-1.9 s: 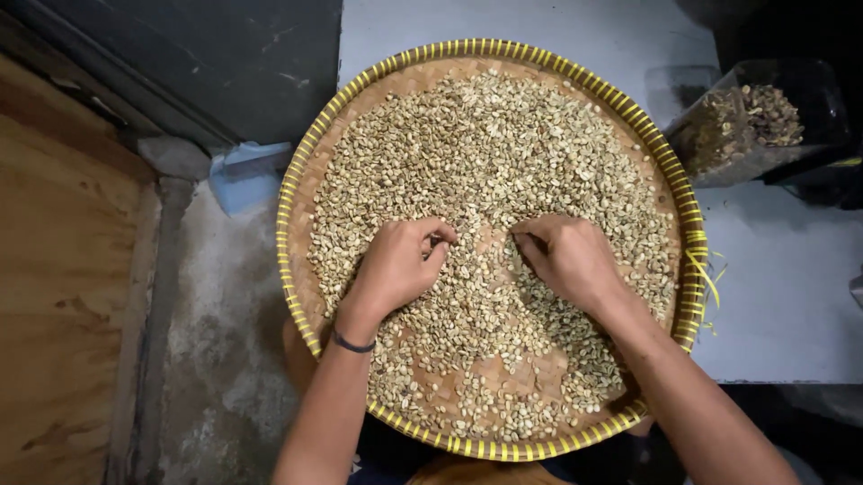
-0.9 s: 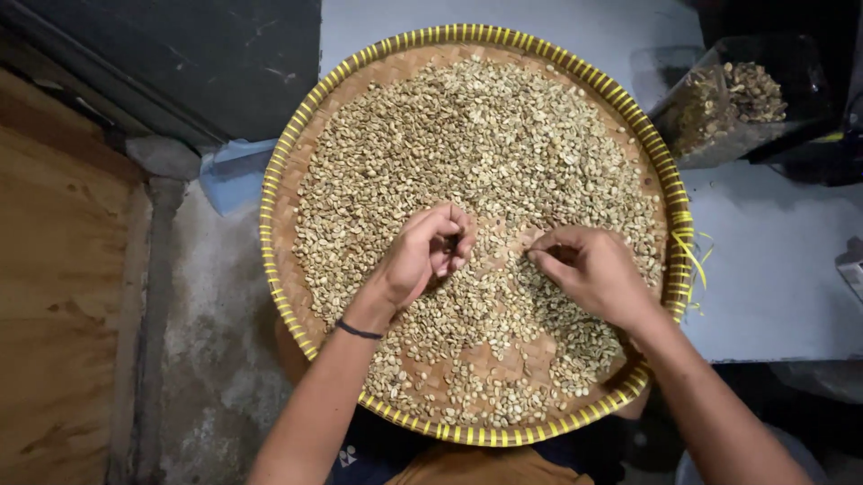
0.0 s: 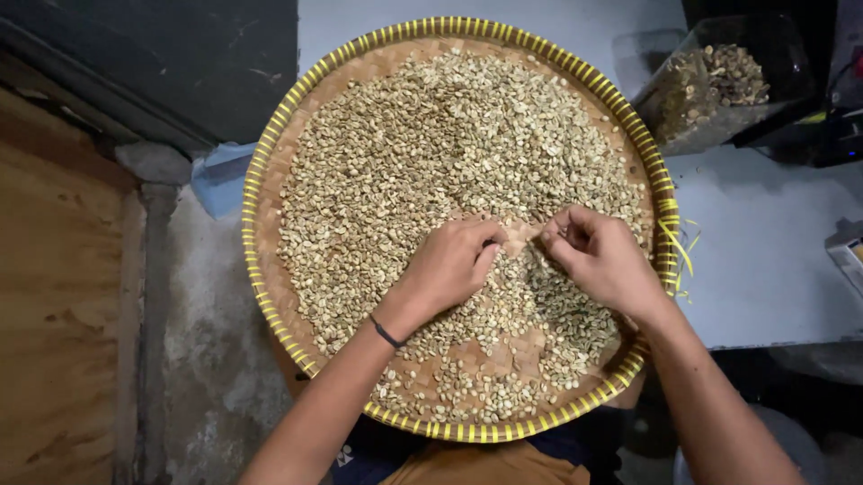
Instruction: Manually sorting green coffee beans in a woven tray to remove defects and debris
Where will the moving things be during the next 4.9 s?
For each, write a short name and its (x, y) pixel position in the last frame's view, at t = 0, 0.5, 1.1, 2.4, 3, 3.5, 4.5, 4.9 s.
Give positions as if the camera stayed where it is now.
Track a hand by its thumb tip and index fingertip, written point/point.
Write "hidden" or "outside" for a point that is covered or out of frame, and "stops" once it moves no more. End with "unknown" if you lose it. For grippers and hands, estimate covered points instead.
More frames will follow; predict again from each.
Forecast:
left hand: (492, 254)/(501, 252) (495, 259)/(496, 261) (488, 262)/(493, 259) (457, 217)/(468, 219) (483, 231)/(488, 227) (479, 232)/(473, 232) (483, 238)/(498, 241) (485, 272)/(492, 267)
right hand: (545, 243)/(545, 242) (545, 265)/(536, 258) (548, 264)/(541, 266) (513, 268)/(511, 259) (549, 238)/(543, 237) (536, 226)/(529, 214) (531, 290)/(523, 291) (558, 290)/(545, 284)

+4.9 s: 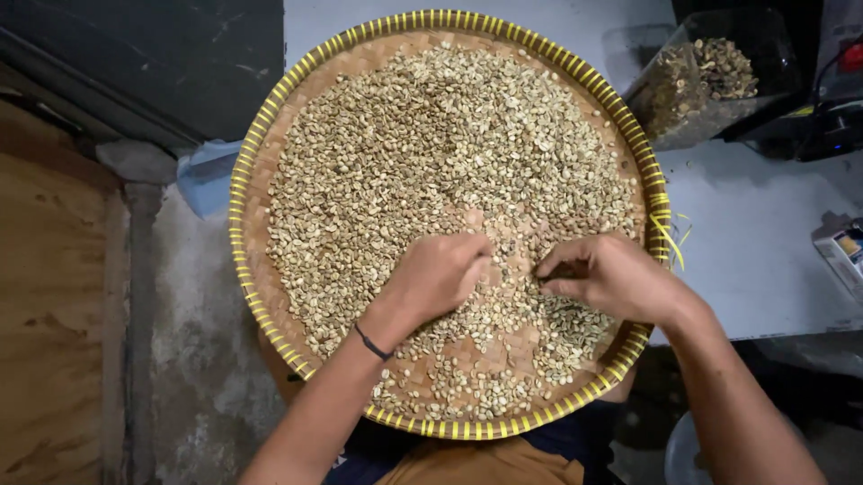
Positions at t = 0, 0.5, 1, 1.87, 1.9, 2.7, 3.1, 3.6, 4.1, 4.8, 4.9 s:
left hand: (477, 269)/(484, 263) (478, 259)/(485, 258) (471, 260)/(485, 256) (492, 278)/(493, 277) (492, 278)/(493, 276) (495, 260)/(509, 261) (515, 287)/(522, 294) (519, 306)/(513, 304) (483, 244)/(484, 251) (425, 210)/(421, 207) (443, 225)/(433, 224)
right hand: (551, 285)/(538, 280) (529, 271)/(516, 265) (516, 280)/(511, 282) (524, 256)/(514, 248) (524, 255)/(514, 249) (538, 270)/(527, 269) (565, 250)/(566, 238) (548, 270)/(532, 268) (533, 262)/(520, 252) (518, 276)/(526, 262) (519, 269)/(524, 257)

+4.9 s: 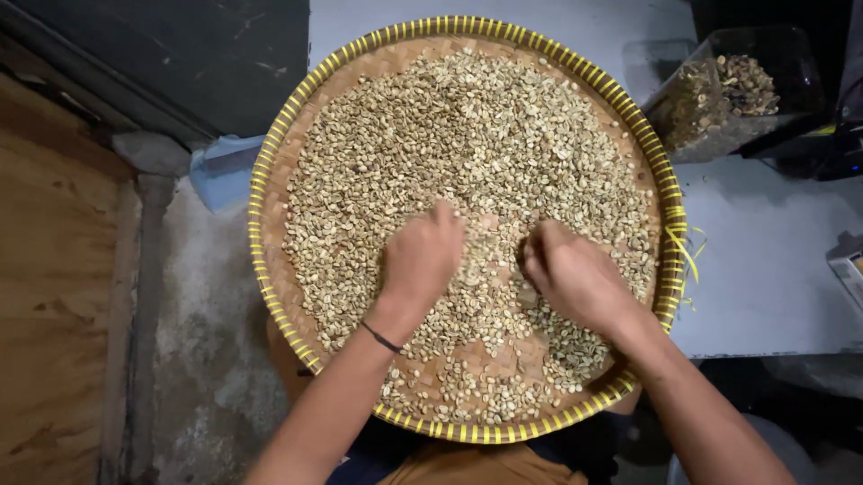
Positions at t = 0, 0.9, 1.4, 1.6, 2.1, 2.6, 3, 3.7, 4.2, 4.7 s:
left hand: (459, 227)/(449, 226) (427, 230)/(434, 225) (428, 226)/(434, 219) (432, 222)/(440, 213) (436, 228)/(440, 227) (430, 225)/(438, 221) (437, 235)/(447, 230) (454, 240)/(453, 242) (421, 192)/(429, 207) (402, 208)/(412, 210)
right hand: (532, 275)/(538, 264) (505, 244)/(495, 238) (503, 273)/(500, 265) (503, 275)/(508, 267) (513, 207)/(492, 216) (501, 259)/(496, 267) (499, 274)/(501, 266) (487, 237)/(472, 248) (471, 263)/(465, 258) (449, 275)/(436, 268)

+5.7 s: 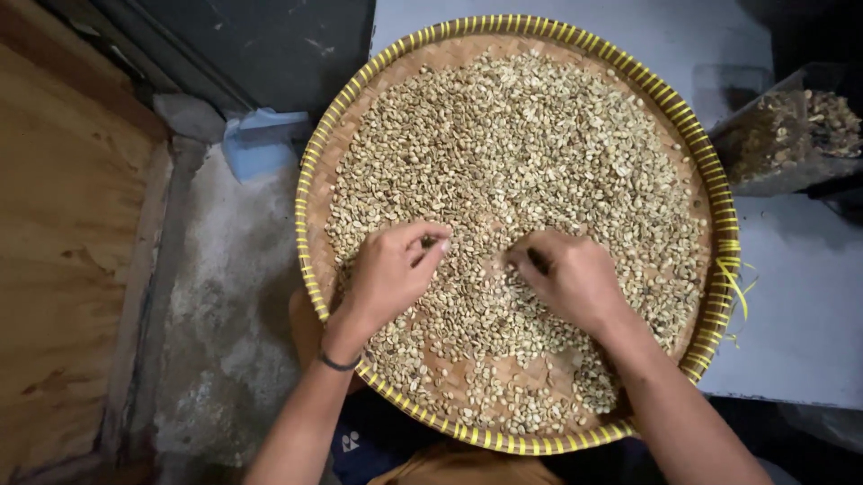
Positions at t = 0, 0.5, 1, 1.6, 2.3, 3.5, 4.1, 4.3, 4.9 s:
left hand: (438, 248)/(452, 239) (448, 272)/(453, 267) (441, 272)/(450, 266) (452, 275)/(452, 276) (466, 249)/(473, 245) (457, 244)/(466, 238) (463, 245)/(463, 246) (461, 235)/(469, 241) (440, 224)/(439, 227)
right hand: (516, 270)/(512, 257) (483, 296)/(467, 284) (517, 262)/(502, 247) (502, 262)/(488, 253) (524, 247)/(517, 238) (519, 226)/(513, 230) (527, 228)/(504, 241) (491, 252)/(483, 253) (483, 274)/(486, 260)

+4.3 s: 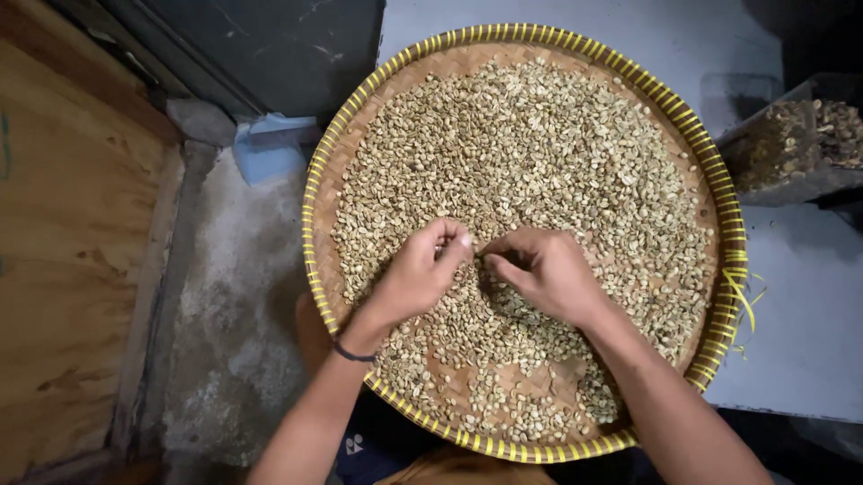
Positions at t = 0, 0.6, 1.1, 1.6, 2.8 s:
left hand: (466, 245)/(474, 250) (445, 232)/(444, 236) (451, 256)/(461, 249) (450, 244)/(456, 250) (441, 203)/(445, 210)
right hand: (495, 262)/(488, 262) (488, 283)/(491, 269) (530, 239)/(509, 235) (481, 258)/(481, 252) (509, 257)/(500, 250)

